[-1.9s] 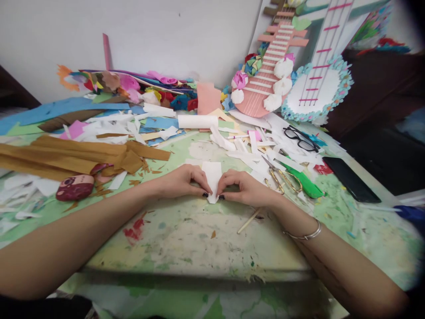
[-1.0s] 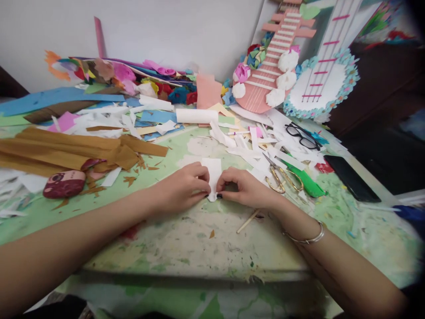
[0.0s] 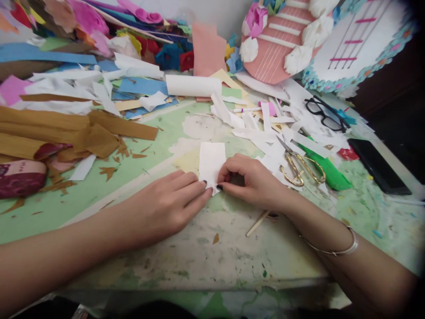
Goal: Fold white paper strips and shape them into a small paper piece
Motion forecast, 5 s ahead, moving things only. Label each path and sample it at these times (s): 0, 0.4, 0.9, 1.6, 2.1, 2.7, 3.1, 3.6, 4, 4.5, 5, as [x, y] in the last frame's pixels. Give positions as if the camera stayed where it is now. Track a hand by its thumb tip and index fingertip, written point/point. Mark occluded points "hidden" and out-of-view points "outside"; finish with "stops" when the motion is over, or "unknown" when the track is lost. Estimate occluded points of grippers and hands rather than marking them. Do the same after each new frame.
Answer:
left hand: [200, 203]/[213, 195] [200, 204]/[213, 196] [201, 207]/[213, 202] [201, 209]/[208, 204] [208, 216]/[219, 196] [209, 217]/[218, 198] [210, 216]/[218, 197] [205, 217]/[215, 199] [207, 216]/[216, 195] [208, 212]/[214, 195] [202, 206]/[223, 197]
right hand: [223, 184]/[222, 185] [223, 184]/[222, 185] [224, 184]/[222, 185] [222, 184]/[221, 183] [224, 183]/[223, 186] [224, 183]/[222, 184] [231, 178]/[228, 178] [217, 184]/[218, 185] [220, 183]/[217, 184] [211, 155]/[204, 135] [219, 146]/[209, 134]

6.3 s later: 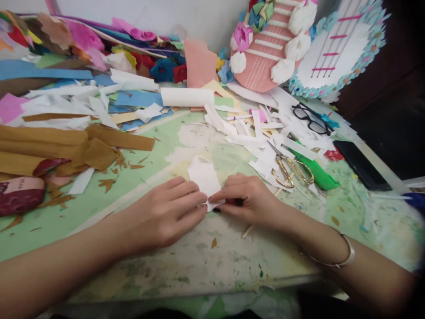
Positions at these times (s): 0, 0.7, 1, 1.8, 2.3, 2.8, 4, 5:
small white crepe paper piece: [205, 181] [207, 181] [210, 185] [211, 190] [210, 187] [211, 187] [208, 187] [208, 187]
left hand: [199, 212]/[206, 214] [198, 199]/[209, 211] [197, 200]/[204, 212] [198, 203]/[206, 219] [202, 206]/[205, 205] [200, 205]/[202, 202] [193, 237]/[205, 227] [197, 237]/[207, 225]
right hand: [218, 206]/[210, 206] [224, 203]/[219, 209] [228, 212]/[219, 219] [224, 215]/[211, 223] [222, 212]/[211, 211] [224, 212]/[212, 210] [219, 209]/[214, 207] [218, 208]/[214, 207]

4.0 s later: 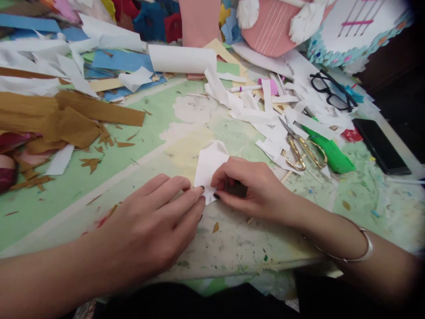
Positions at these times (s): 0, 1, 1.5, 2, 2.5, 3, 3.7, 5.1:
left hand: [193, 222]/[206, 212] [197, 222]/[208, 210] [199, 223]/[210, 212] [199, 220]/[209, 215] [206, 226]/[216, 206] [216, 253]/[215, 209] [202, 188]/[208, 193] [202, 201]/[207, 202]
right hand: [222, 192]/[216, 190] [220, 191]/[216, 191] [220, 190]/[217, 191] [220, 189]/[215, 191] [219, 189]/[217, 190] [223, 185]/[224, 186] [222, 199]/[215, 200] [218, 198]/[214, 201]

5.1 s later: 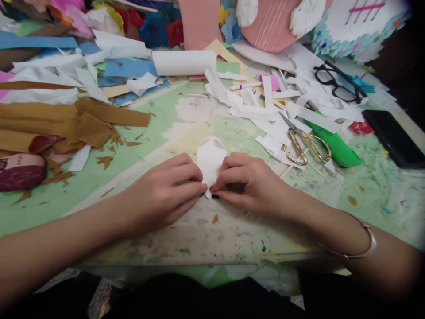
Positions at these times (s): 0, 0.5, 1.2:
left hand: [201, 193]/[206, 195] [191, 214]/[208, 199] [196, 213]/[208, 199]
right hand: [217, 191]/[214, 194] [218, 190]/[215, 194] [220, 186]/[222, 188]

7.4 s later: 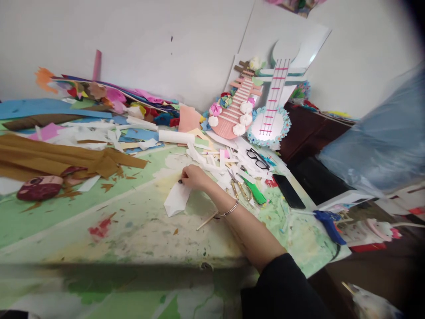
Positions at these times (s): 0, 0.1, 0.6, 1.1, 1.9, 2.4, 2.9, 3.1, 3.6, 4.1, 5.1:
small white crepe paper piece: [177, 198] [175, 194] [184, 181] [184, 180] [185, 176] [186, 172] [186, 171] [184, 169] [180, 167] [178, 165] [182, 178]
right hand: [184, 180]/[184, 182] [185, 177]/[184, 177] [202, 171]/[202, 170] [199, 183]/[200, 178] [200, 176]/[199, 174] [199, 175]/[200, 168] [200, 175]/[198, 167] [199, 175]/[197, 166] [197, 176]/[194, 165] [196, 176]/[194, 167] [198, 183]/[192, 181]

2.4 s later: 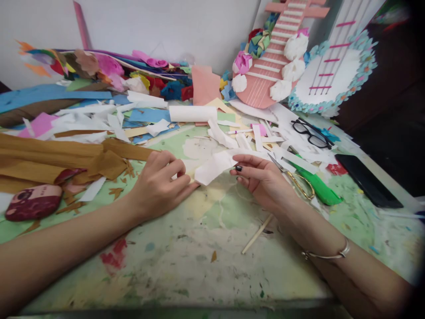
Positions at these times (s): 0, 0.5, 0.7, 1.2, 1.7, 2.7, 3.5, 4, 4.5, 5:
small white crepe paper piece: [215, 167] [215, 165] [213, 163] [207, 162] [204, 158] [209, 174] stops
left hand: [196, 182]/[184, 187] [198, 187]/[181, 193] [198, 187]/[192, 186] [200, 185]/[183, 178] [177, 161]/[179, 159] [190, 179]/[195, 180] [191, 180]/[197, 182] [194, 179]/[195, 182] [196, 178]/[193, 183] [195, 178]/[190, 182]
right hand: [236, 170]/[235, 159] [238, 170]/[234, 158] [239, 172]/[233, 157] [238, 176]/[230, 157] [236, 177]/[230, 160] [232, 179]/[224, 176] [230, 181]/[226, 180] [231, 179]/[228, 180] stops

